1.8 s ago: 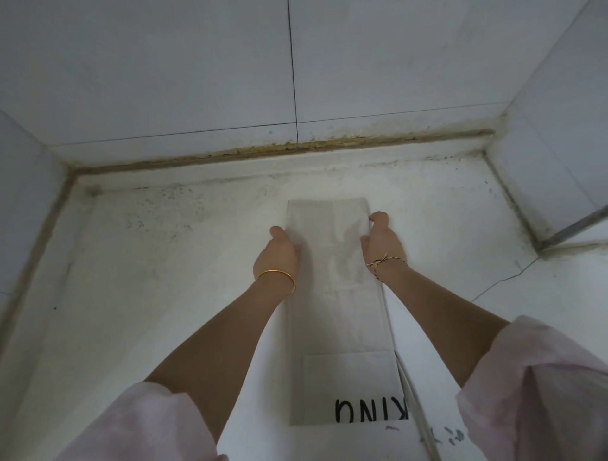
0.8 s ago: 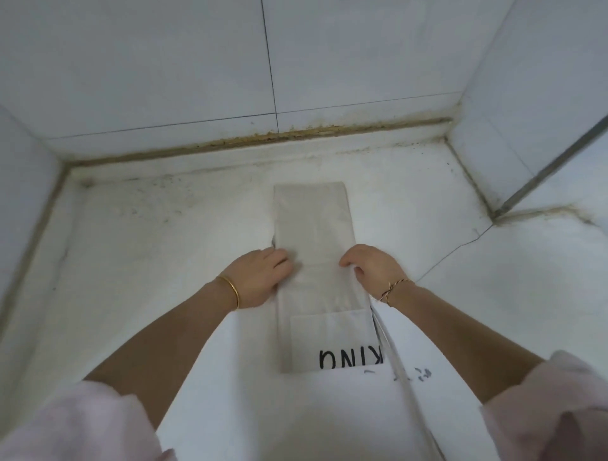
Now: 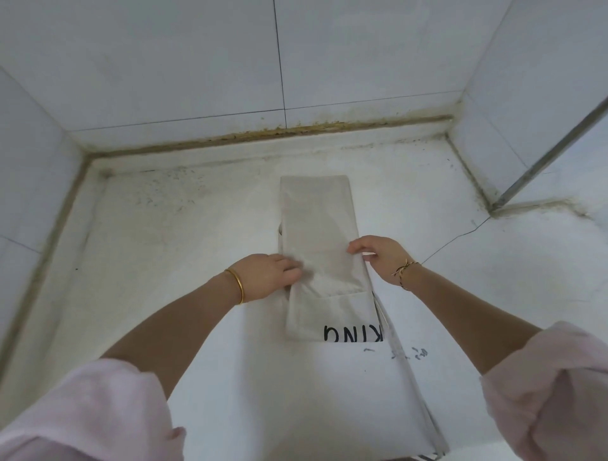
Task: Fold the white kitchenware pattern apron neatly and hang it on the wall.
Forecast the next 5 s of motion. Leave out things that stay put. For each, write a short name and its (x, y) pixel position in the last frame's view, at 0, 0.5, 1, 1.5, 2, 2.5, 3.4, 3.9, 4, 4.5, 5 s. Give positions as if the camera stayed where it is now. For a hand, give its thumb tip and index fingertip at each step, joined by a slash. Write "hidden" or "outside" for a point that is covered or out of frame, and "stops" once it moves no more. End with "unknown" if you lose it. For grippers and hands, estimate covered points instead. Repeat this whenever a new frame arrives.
white apron with black kitchenware pattern: (324, 259) (323, 260) (322, 234) (313, 240) (314, 241) (313, 240) (320, 243) (314, 247) (312, 248) (317, 255) (328, 233)
left hand: (269, 281)/(294, 270) (268, 289)/(299, 280) (280, 245)/(281, 247) (286, 249)/(274, 252) (283, 243)/(273, 246) (274, 230)/(268, 221) (322, 253)/(321, 219) (291, 219)/(293, 199) (293, 221)/(293, 202) (295, 225)/(293, 221) (302, 253)/(314, 244)
right hand: (382, 258)/(351, 251) (377, 258)/(349, 252) (370, 259)/(354, 248) (345, 247)/(349, 252) (353, 247)/(354, 249) (349, 242)/(353, 246) (393, 203)/(390, 208) (326, 218)/(328, 202) (324, 223)/(331, 201) (329, 225)/(330, 217) (375, 261)/(361, 255)

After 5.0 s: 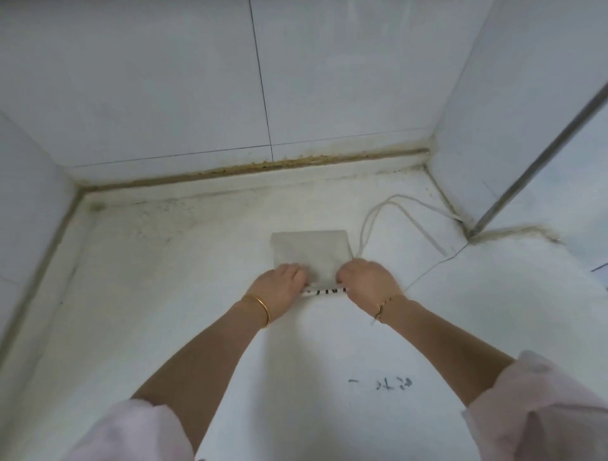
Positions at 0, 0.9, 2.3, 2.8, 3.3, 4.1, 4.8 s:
white apron with black kitchenware pattern: (313, 262) (319, 300) (317, 296) (317, 303) (355, 307) (482, 303) (488, 268)
left hand: (287, 283)/(299, 273) (285, 284)/(274, 284) (309, 311)/(300, 305) (300, 295)/(288, 286) (352, 301)/(350, 303) (475, 291)/(481, 300) (477, 274)/(478, 271)
right hand: (358, 289)/(345, 284) (346, 279)/(356, 285) (334, 289)/(337, 289) (330, 291)/(343, 278) (365, 296)/(375, 284) (563, 291)/(551, 285) (519, 294)/(519, 312)

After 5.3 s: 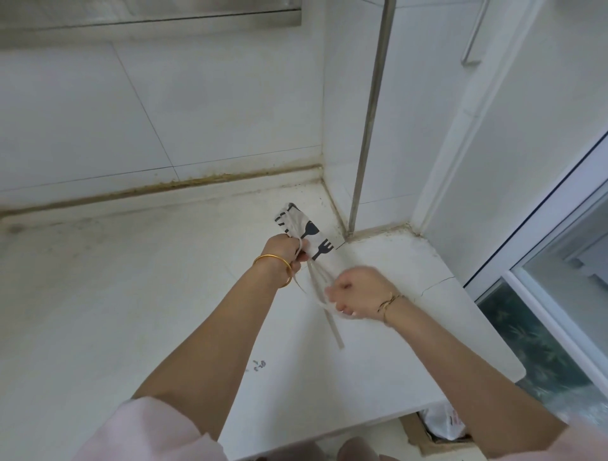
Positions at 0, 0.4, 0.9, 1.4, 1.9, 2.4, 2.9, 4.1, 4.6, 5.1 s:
white apron with black kitchenware pattern: (310, 234) (319, 267) (330, 261) (334, 268) (337, 262) (332, 256) (317, 280) (321, 332) stops
left hand: (302, 250)/(303, 248) (311, 262)/(310, 261) (322, 250)/(310, 253) (322, 253)/(317, 262) (323, 243)/(320, 253) (318, 241)/(318, 247) (306, 266)/(308, 270) (321, 315)/(338, 315) (330, 307)/(335, 316) (325, 301)/(330, 312)
right hand: (328, 289)/(337, 305) (338, 226)/(328, 218) (333, 258)/(330, 256) (322, 263)/(322, 270) (319, 281)/(300, 285) (303, 303)/(292, 301) (333, 265)/(347, 273) (317, 324)/(325, 328) (357, 277)/(358, 255) (341, 300)/(341, 290)

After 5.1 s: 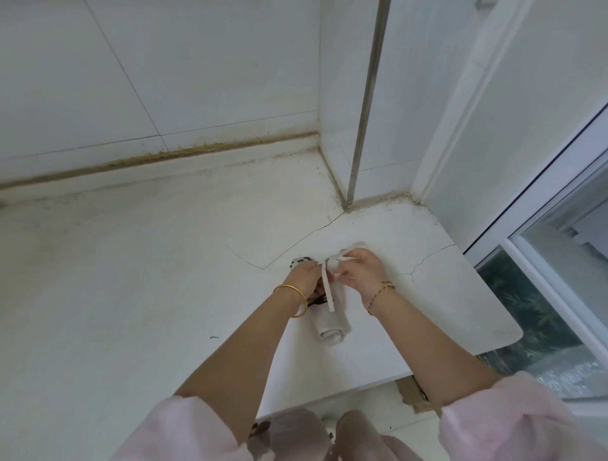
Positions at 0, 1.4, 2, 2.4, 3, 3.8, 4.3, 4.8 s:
white apron with black kitchenware pattern: (323, 299) (320, 303) (320, 302) (319, 303) (317, 301) (309, 297) (332, 306) (333, 301)
left hand: (325, 270)/(330, 281) (320, 278)/(324, 271) (326, 279)/(321, 284) (322, 282)/(318, 288) (307, 271)/(302, 277) (289, 274)/(304, 270) (319, 285)/(322, 288) (337, 267)/(337, 283)
right hand: (341, 269)/(341, 259) (337, 292)/(326, 286) (342, 282)/(342, 285) (392, 257)/(403, 255) (334, 292)/(335, 299) (336, 298)/(338, 301) (349, 271)/(342, 271) (331, 252)/(320, 249)

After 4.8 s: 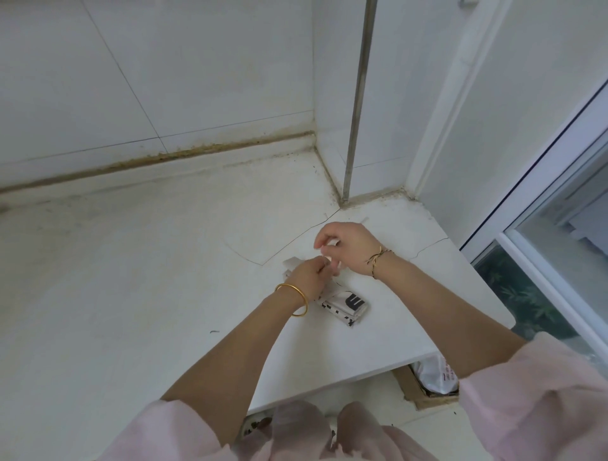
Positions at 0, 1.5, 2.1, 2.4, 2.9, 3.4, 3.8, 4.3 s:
white apron with black kitchenware pattern: (330, 294) (348, 262) (370, 258) (368, 246) (354, 253) (364, 266) stops
left hand: (333, 261)/(333, 277) (349, 266)/(345, 260) (359, 235)/(357, 245) (333, 233)/(330, 233) (368, 217)/(375, 226) (368, 244)/(374, 253) (362, 237)/(367, 246) (364, 248)/(360, 223)
right hand: (326, 246)/(316, 243) (352, 258)/(353, 259) (391, 245)/(392, 244) (401, 250)/(402, 254) (404, 246)/(394, 241) (415, 226)/(415, 209) (378, 252)/(373, 240) (376, 249)/(370, 252)

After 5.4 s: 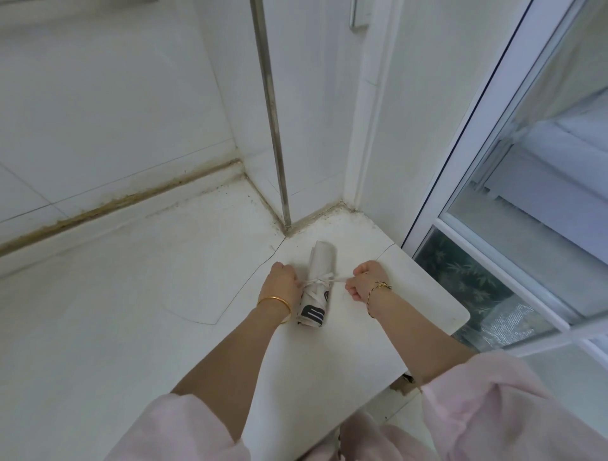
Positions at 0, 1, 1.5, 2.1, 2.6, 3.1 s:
white apron with black kitchenware pattern: (317, 283) (569, 38) outside hidden hidden hidden
left hand: (294, 278)/(293, 282) (549, 12)/(560, 14) outside unknown
right hand: (362, 284)/(361, 278) (572, 42)/(540, 41) outside unknown

